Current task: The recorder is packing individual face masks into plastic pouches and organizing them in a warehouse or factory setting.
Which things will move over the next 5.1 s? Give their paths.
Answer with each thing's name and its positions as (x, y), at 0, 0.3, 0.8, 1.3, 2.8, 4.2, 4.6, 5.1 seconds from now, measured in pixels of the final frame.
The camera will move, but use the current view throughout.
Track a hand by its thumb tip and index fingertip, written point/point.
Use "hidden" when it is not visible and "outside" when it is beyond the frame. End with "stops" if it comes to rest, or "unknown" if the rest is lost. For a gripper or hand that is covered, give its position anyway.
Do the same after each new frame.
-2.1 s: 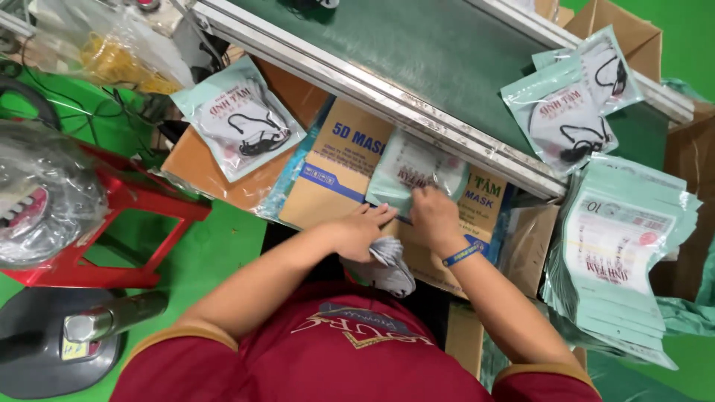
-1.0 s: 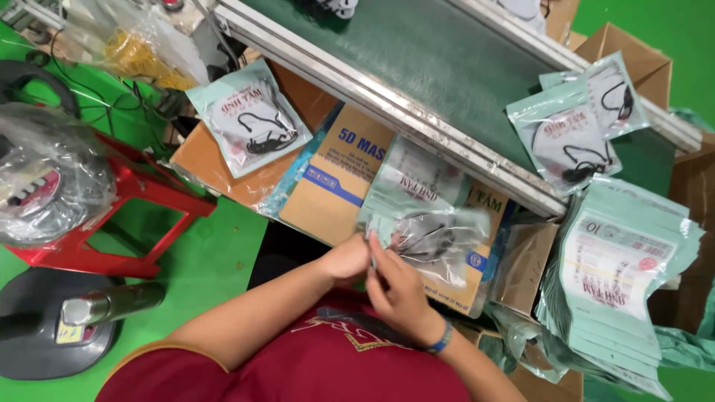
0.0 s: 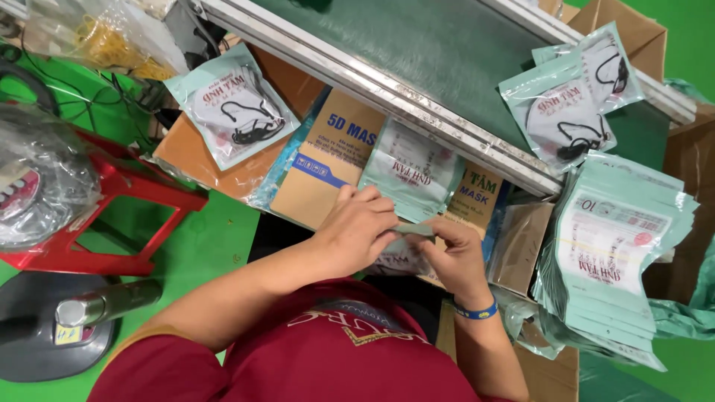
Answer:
mint-green plastic mask pouch: (400, 248) (403, 246) (435, 236) (433, 241) (584, 111) stops
stack of grey face masks: (400, 258) (401, 254) (432, 245) (432, 249) (595, 112) stops
stack of grey face masks: hidden hidden outside outside (411, 9) (441, 66) (434, 78) (479, 90)
left hand: (393, 241)/(392, 233) (388, 232)/(378, 226) (412, 216)/(403, 208) (430, 214)/(426, 203) outside (421, 102)/(434, 38) (411, 111)/(428, 57) (409, 118)/(417, 13)
right hand: (417, 243)/(414, 236) (436, 237)/(429, 225) (490, 229)/(493, 218) (474, 225)/(476, 215) (363, 62)/(419, 9) (427, 114)/(441, 87) (429, 106)/(446, 76) (449, 124)/(456, 110)

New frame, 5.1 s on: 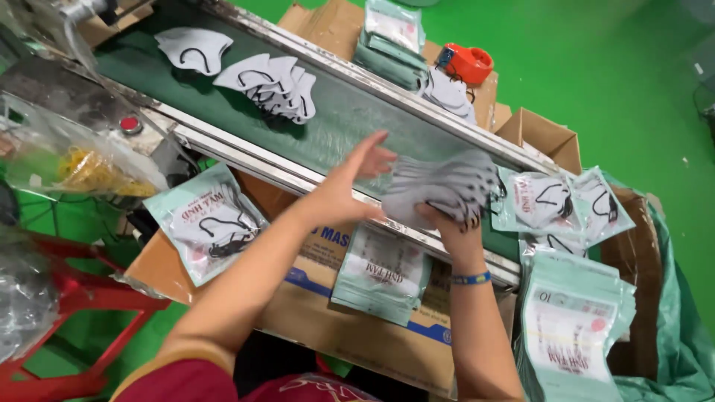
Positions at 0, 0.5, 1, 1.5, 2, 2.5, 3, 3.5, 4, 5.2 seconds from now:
mint-green plastic mask pouch: hidden (382, 258) (387, 247) (386, 259) (417, 276) (399, 328) (397, 327) (394, 348) (390, 337) (540, 201)
stack of grey face masks: (444, 190) (318, 256) (359, 351) (358, 323) (382, 279) (399, 331) (394, 335) (393, 358) (389, 348) (550, 204)
left hand: (385, 219)/(384, 133) (315, 267)/(310, 245) (349, 343)/(355, 326) (335, 327)/(350, 309) (364, 292)/(370, 279) (373, 352)/(384, 334) (379, 332)/(380, 324) (382, 354)/(383, 330) (363, 348)/(355, 344) (356, 143)/(364, 84)
right hand: (420, 213)/(424, 200) (384, 300)/(380, 286) (385, 287)/(387, 281) (398, 278)/(383, 270) (366, 303)/(378, 267) (370, 346)/(380, 303) (402, 324)/(400, 315) (409, 335)/(409, 328) (418, 338)/(416, 330) (520, 277)/(524, 267)

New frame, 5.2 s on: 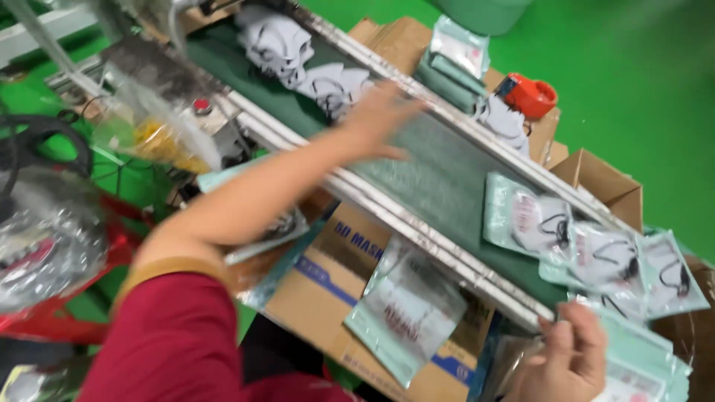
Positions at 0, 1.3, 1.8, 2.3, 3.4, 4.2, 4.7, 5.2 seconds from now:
mint-green plastic mask pouch: (407, 315) (407, 315) (407, 315) (409, 282) (421, 301) (392, 388) (389, 384) (396, 353)
stack of grey face masks: (337, 89) (436, 183) (465, 242) (351, 379) (393, 314) (391, 401) (386, 395) (393, 366)
left hand: (405, 158)/(425, 102) (419, 209)/(433, 152) (429, 273)/(448, 227) (348, 379)/(368, 330) (366, 331)/(383, 321) (375, 380)/(378, 355) (370, 376)/(363, 368) (377, 342)/(369, 330)
right hand: (561, 325)/(567, 315) (424, 215)/(440, 186) (416, 278)/(435, 245) (389, 332)/(392, 328) (384, 350)/(401, 313) (402, 376)/(400, 365) (421, 379)/(422, 371) (461, 350)/(454, 344)

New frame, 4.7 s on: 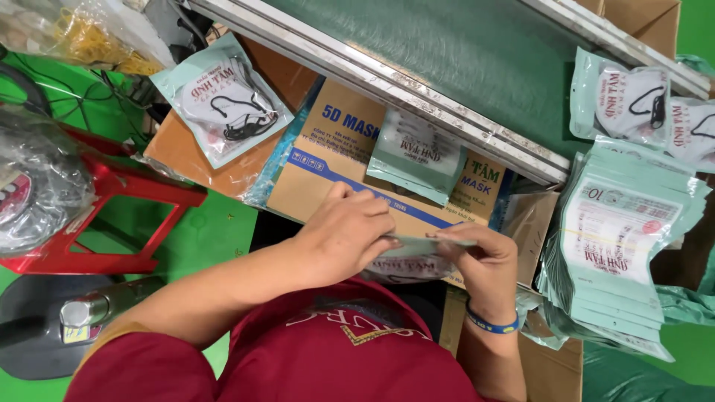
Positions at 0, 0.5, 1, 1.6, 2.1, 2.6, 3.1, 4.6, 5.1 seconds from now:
mint-green plastic mask pouch: (411, 257) (415, 229) (612, 71) stops
mint-green plastic mask pouch: hidden hidden hidden hidden (418, 139) (418, 139) (418, 139) (415, 154) (392, 167)
stack of grey face masks: (409, 266) (413, 240) (623, 75) stops
stack of grey face masks: outside outside outside outside (419, 46) (450, 53) (336, 164) (378, 213) (380, 170)
left hand: (390, 248)/(382, 242) (393, 215)/(384, 206) (345, 21)/outside outside (405, 72)/(416, 2) (420, 77)/(412, 46) (335, 171)/(323, 141) (361, 209)/(373, 198) (328, 180)/(341, 181)
right hand: (442, 247)/(442, 239) (482, 215)/(474, 210) (561, 188)/(576, 169) (389, 24)/outside (415, 75)/(428, 37) (442, 81)/(448, 58) (414, 183)/(413, 164) (421, 185)/(407, 177) (338, 211)/(347, 172)

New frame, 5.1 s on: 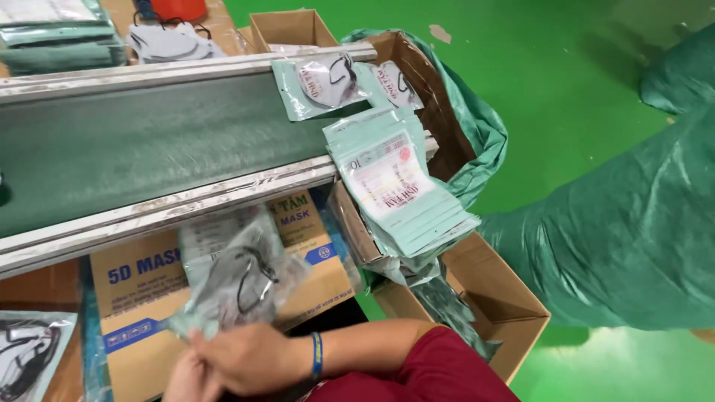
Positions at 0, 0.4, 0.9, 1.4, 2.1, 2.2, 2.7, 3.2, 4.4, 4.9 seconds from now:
mint-green plastic mask pouch: (240, 279) (271, 328) (255, 349) (262, 362) (267, 281) (272, 201) (226, 149) stops
stack of grey face masks: (240, 285) (276, 333) (260, 359) (266, 372) (273, 291) (281, 214) (234, 146) stops
stack of grey face masks: outside outside outside outside outside outside outside (29, 150) outside (136, 374)
left hand: (207, 332)/(222, 319) (257, 338)/(250, 336) (247, 355)/(236, 345) (244, 360)/(228, 360) (222, 290)/(210, 292) (233, 198)/(229, 194) (21, 214)/outside (121, 177)/(91, 142) (111, 314)/(65, 228) (160, 353)/(149, 338)
right hand: (217, 366)/(192, 332) (280, 315)/(269, 305) (290, 318)/(272, 313) (297, 311)/(278, 313) (320, 204)/(321, 211) (315, 208)/(316, 204) (254, 236)/(247, 220) (156, 172)/(151, 153) (198, 287)/(187, 250) (275, 301)/(265, 297)

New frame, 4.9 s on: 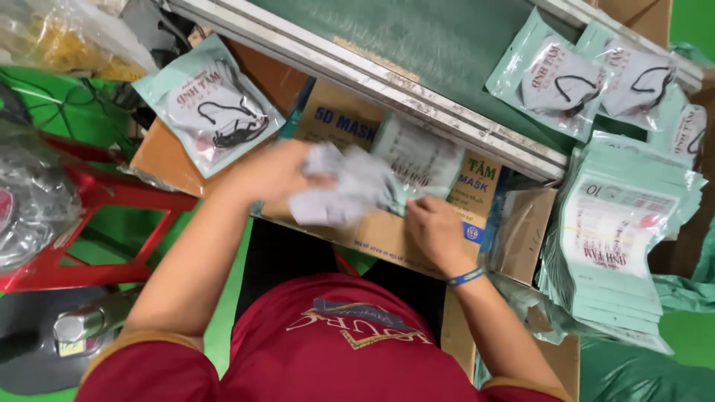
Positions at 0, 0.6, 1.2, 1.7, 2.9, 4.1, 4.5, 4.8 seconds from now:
mint-green plastic mask pouch: (418, 162) (425, 162) (462, 199) (449, 182) (411, 248) (561, 71) stops
stack of grey face masks: (341, 184) (380, 258) (380, 220) (408, 200) (405, 258) (570, 74) stops
left hand: (325, 175)/(321, 156) (377, 253)/(392, 239) (384, 211)/(384, 186) (376, 212)/(392, 193) (389, 254)/(396, 243) (491, 58)/outside outside outside
right hand: (410, 212)/(407, 203) (416, 177)/(406, 165) (428, 209)/(437, 179) (405, 227)/(413, 191) (425, 247)/(420, 236) (598, 204)/(658, 172) (465, 134)/(470, 114) (350, 47)/outside

